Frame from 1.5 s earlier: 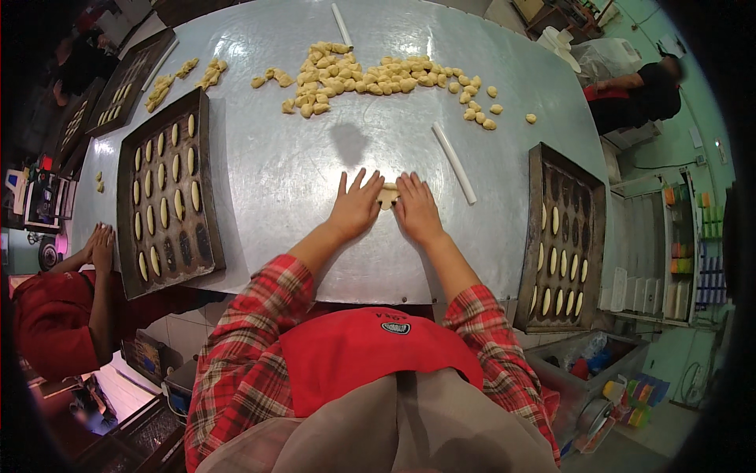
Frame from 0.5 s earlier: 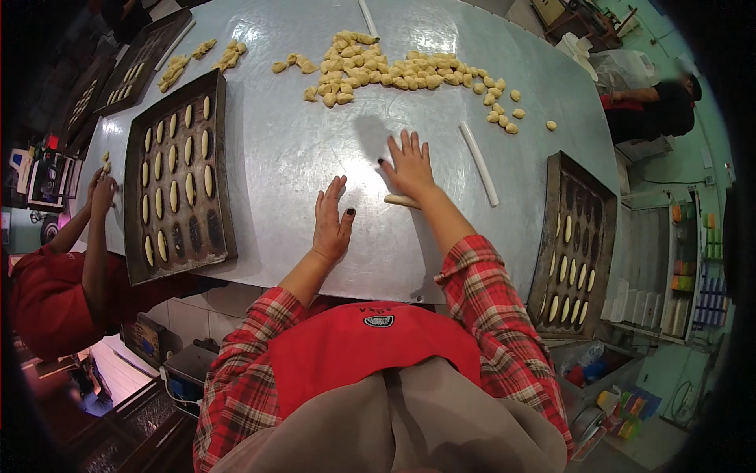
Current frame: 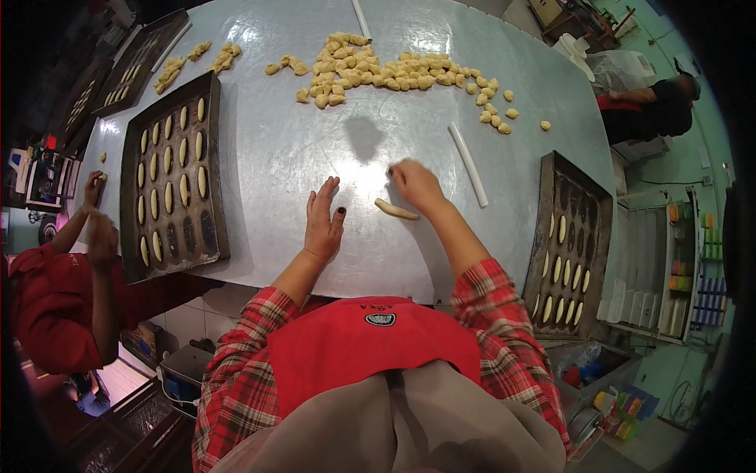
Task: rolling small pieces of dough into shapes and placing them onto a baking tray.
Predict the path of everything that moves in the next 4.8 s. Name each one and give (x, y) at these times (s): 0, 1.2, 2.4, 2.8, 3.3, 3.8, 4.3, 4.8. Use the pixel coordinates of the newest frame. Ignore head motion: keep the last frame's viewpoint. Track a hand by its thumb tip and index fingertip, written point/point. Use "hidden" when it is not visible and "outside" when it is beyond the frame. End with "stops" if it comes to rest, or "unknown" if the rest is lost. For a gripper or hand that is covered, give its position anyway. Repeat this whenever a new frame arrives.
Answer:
white rolling pin: (469, 164) (469, 164) (469, 164) (469, 164) (390, 202) (464, 191) (479, 192) (481, 190)
piece of yellow dough: (397, 210) (562, 231) (569, 233) stops
piece of yellow dough: hidden hidden hidden hidden hidden hidden (406, 76) (417, 130)
left hand: (344, 208)/(333, 179) (321, 194)/(313, 172) (322, 194)/(316, 174) (326, 197)/(320, 175) (349, 204)/(344, 173) (436, 207)/(438, 193) (409, 84)/(411, 78) (416, 188)/(431, 178)
right hand: (390, 177)/(393, 176) (567, 224)/(567, 221) (573, 233)/(573, 227) (569, 235)/(575, 226) (585, 239)/(587, 230) (461, 221)/(465, 195) (479, 219)/(482, 200) (482, 214)/(484, 197)

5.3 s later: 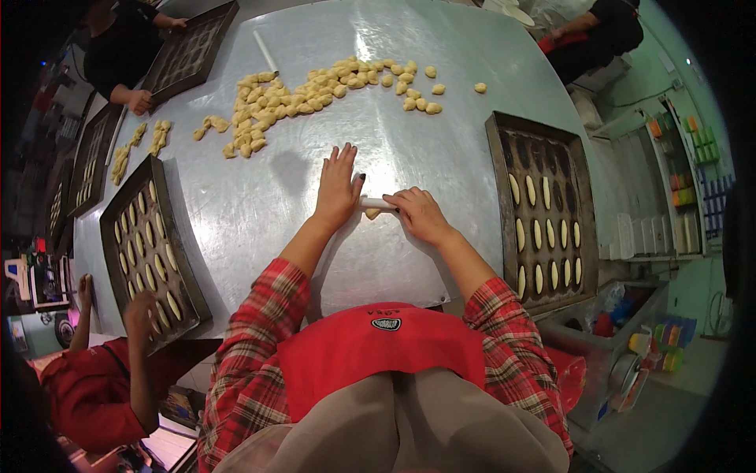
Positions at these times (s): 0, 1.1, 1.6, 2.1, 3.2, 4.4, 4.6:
white rolling pin: (378, 203) (412, 192) (420, 192) stops
piece of yellow dough: (372, 212) (374, 218) (372, 222) hidden hidden (540, 167) (551, 182)
left hand: (359, 178)/(354, 148) (362, 222)/(358, 191) (364, 233)/(363, 202) (313, 256)/(289, 230) (305, 259)/(288, 235) (289, 257)/(278, 238) (291, 252)/(281, 234)
right hand: (400, 212)/(387, 199) (424, 207)/(417, 189) (383, 233)/(378, 209) (348, 225)/(347, 196) (346, 276)/(340, 242) (541, 166)/(537, 160) (554, 177)/(555, 174)

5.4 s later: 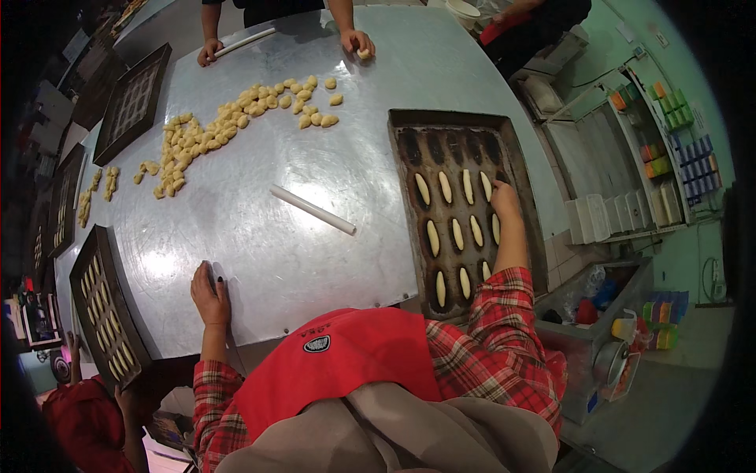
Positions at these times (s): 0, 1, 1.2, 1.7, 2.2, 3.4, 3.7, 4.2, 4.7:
white rolling pin: (313, 209) (306, 209) (304, 205) (272, 219) (274, 215) (311, 191) (337, 151) stops
piece of yellow dough: hidden (243, 121) (249, 145) (271, 213) (276, 221) (272, 227) (270, 234) (269, 257) (280, 286)
left hand: (218, 281)/(204, 262) (246, 122)/(247, 116) (268, 212)/(275, 197) (252, 194)/(232, 168) (259, 191)/(253, 166) (265, 234)/(249, 206) (263, 248)/(265, 228) (258, 287)/(251, 258) (228, 283)/(207, 263)
right hand: (496, 188)/(494, 181) (332, 228)/(324, 208) (334, 225)/(325, 204) (299, 217)/(282, 209) (282, 193)/(273, 179) (324, 203)/(314, 185) (288, 243)/(280, 227) (294, 284)/(282, 263) (256, 318)/(246, 287)

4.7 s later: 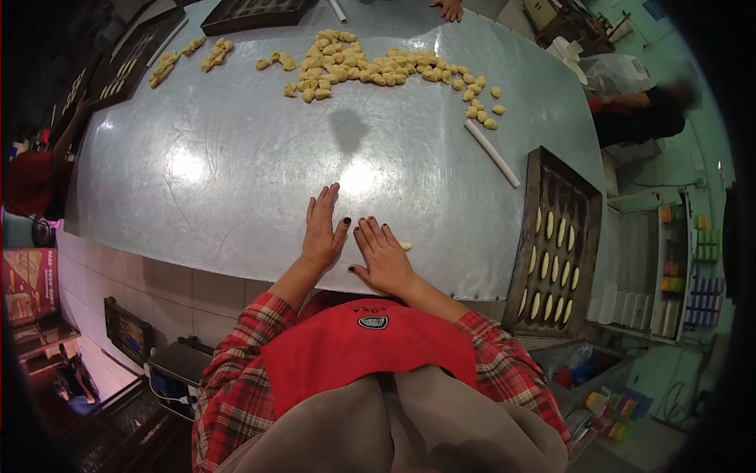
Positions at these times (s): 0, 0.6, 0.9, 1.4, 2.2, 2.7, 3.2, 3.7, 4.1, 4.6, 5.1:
white rolling pin: (493, 153) (493, 153) (493, 153) (493, 153) (493, 153) (496, 149) (481, 148) (483, 148) (482, 148) (477, 153) (382, 189)
piece of yellow dough: (397, 245) (397, 219) (397, 207) (537, 217) (583, 246) stops
piece of yellow dough: hidden hidden hidden hidden hidden hidden (324, 94) (347, 98) (357, 125) (368, 161) (380, 197)
left hand: (348, 218)/(332, 186) (356, 216)/(347, 187) (345, 214)/(338, 187) (335, 210)/(332, 186) (330, 209)/(324, 184) (347, 214)/(342, 185) (330, 106)/(323, 90) (345, 103)/(348, 93) (389, 195)/(387, 169) (397, 213)/(394, 180) (375, 164)/(369, 128)
right hand: (351, 266)/(356, 230) (380, 197)/(389, 169) (396, 207)/(397, 197) (541, 214)/(530, 206) (586, 243)/(586, 243) (489, 171)/(497, 155) (484, 177)/(493, 158) (487, 178)/(496, 159) (487, 175)/(495, 157) (488, 177)/(490, 159) (411, 199)/(397, 185)

